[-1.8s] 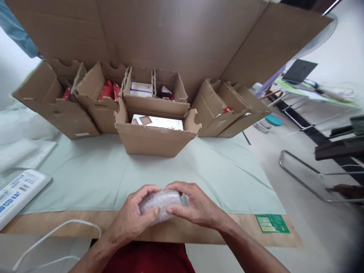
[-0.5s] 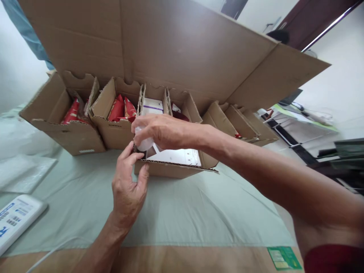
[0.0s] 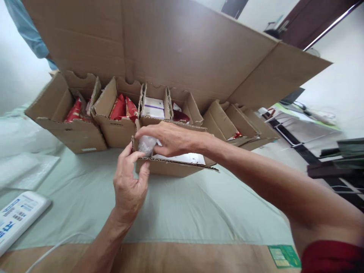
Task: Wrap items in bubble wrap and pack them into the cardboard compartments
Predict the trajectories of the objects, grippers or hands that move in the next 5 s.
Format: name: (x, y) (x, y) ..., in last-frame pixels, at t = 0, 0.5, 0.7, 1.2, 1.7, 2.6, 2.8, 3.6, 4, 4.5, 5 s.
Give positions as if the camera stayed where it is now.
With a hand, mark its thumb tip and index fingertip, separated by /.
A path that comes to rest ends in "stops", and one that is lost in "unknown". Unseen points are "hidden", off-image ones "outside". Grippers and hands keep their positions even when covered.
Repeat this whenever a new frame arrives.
bubble wrap piece: (147, 146) (146, 148) (145, 148) (147, 147) (151, 163) (130, 183) (147, 181) (175, 179) (205, 184) (202, 174) (204, 163)
cardboard box with white carton: (172, 160) (172, 160) (172, 160) (172, 160) (188, 174) (169, 201) (186, 203) (212, 195) (211, 176) (201, 162) (203, 155)
left hand: (146, 160)/(144, 153) (146, 161)/(145, 153) (146, 160)/(145, 152) (143, 163)/(123, 140) (164, 192)/(154, 169) (142, 209)/(132, 191) (159, 209)/(150, 189) (189, 215)/(175, 187) (209, 252)/(213, 215) (214, 238)/(217, 209) (227, 225)/(225, 197)
right hand: (156, 145)/(136, 143) (150, 147)/(139, 148) (148, 147)/(140, 147) (241, 158)/(237, 148) (214, 190)/(209, 181) (198, 243)/(217, 217) (210, 254)/(231, 203) (231, 222)/(231, 194) (230, 169)/(227, 156) (242, 167)/(222, 153) (232, 162)/(216, 153)

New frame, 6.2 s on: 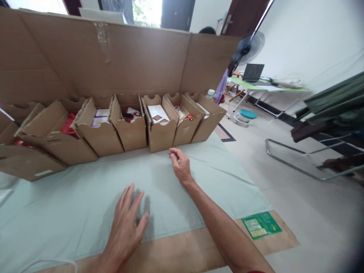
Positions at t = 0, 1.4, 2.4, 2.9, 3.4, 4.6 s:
cardboard box with dark red snack pouch: (130, 123) (153, 173) (116, 195) (132, 155) (130, 147) (130, 147)
left hand: (142, 210)/(144, 193) (116, 195)/(100, 178) (93, 235)/(84, 221) (115, 185)/(108, 169) (116, 200)/(105, 179) unknown
right hand: (172, 153)/(168, 151) (191, 204)/(192, 171) (151, 201)/(154, 197) (159, 175)/(159, 170) (162, 176)/(162, 168) outside

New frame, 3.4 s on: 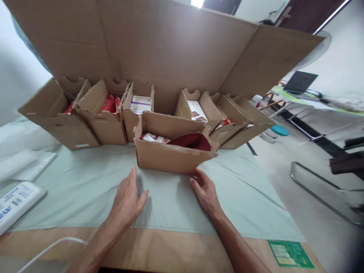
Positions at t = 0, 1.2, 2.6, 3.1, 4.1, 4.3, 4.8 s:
bubble wrap sheet: hidden (8, 151) (150, 232) (158, 200) (162, 204) (163, 213) (146, 215)
right hand: (191, 178)/(191, 169) (18, 155)/(16, 158) (184, 209)/(183, 195) (214, 203)/(218, 188) (199, 206)/(195, 209) (204, 215)/(199, 217) (199, 262)/(194, 251)

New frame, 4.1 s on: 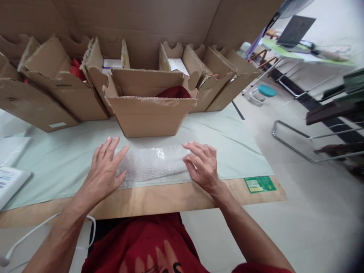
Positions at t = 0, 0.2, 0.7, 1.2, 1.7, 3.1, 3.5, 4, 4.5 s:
bubble wrap sheet: (152, 163) (154, 170) (139, 174) (147, 173) (146, 173) (145, 172) (150, 165) (151, 168) (147, 170)
left hand: (122, 167)/(127, 149) (121, 166)/(121, 167) (116, 209)/(114, 198) (125, 179)/(122, 165) (143, 167)/(143, 152) (134, 205)/(140, 177) (100, 172)/(99, 171) (107, 170)/(104, 171) (99, 171)/(99, 163)
right hand: (187, 158)/(183, 162) (190, 164)/(185, 166) (187, 198)/(183, 192) (188, 153)/(183, 144) (153, 166)/(148, 152) (200, 176)/(192, 176) (214, 167)/(203, 161) (197, 164)/(197, 159) (189, 160)/(189, 157)

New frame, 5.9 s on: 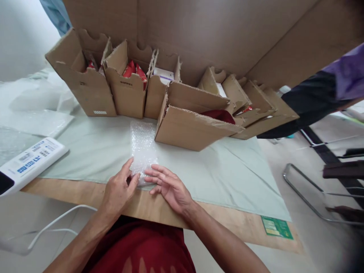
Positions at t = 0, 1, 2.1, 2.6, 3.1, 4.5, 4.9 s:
bubble wrap sheet: (143, 151) (144, 160) (145, 158) (149, 176) (176, 181) (193, 122) (197, 122)
left hand: (137, 173)/(132, 159) (134, 180)/(135, 172) (135, 164)/(125, 151) (147, 176)/(145, 164) (173, 181)/(177, 158) (169, 138)/(177, 132) (170, 137)/(178, 132)
right hand: (158, 174)/(152, 167) (156, 175)/(150, 171) (151, 173)/(145, 165) (161, 178)/(161, 163) (183, 184)/(180, 179) (196, 125)/(189, 121) (204, 124)/(193, 115)

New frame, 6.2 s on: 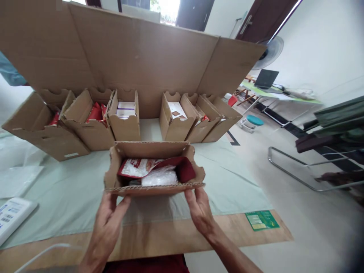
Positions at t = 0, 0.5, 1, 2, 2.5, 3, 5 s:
cardboard box with dark red snack pouch: (154, 174) (152, 173) (160, 179) (167, 178) (170, 151) (159, 136) (151, 120)
bubble wrap sheet: (160, 178) (158, 177) (166, 183) (158, 183) (166, 154) (151, 135) (144, 116)
left hand: (124, 190)/(120, 172) (118, 188)/(111, 165) (132, 208)/(119, 182) (143, 192)/(138, 175) (157, 166)/(151, 152) (143, 151)/(141, 144) unknown
right hand: (184, 183)/(185, 162) (189, 184)/(184, 167) (201, 190)/(194, 176) (184, 202)/(185, 185) (178, 176)/(178, 169) (164, 157)/(169, 151) (200, 178)/(199, 156)

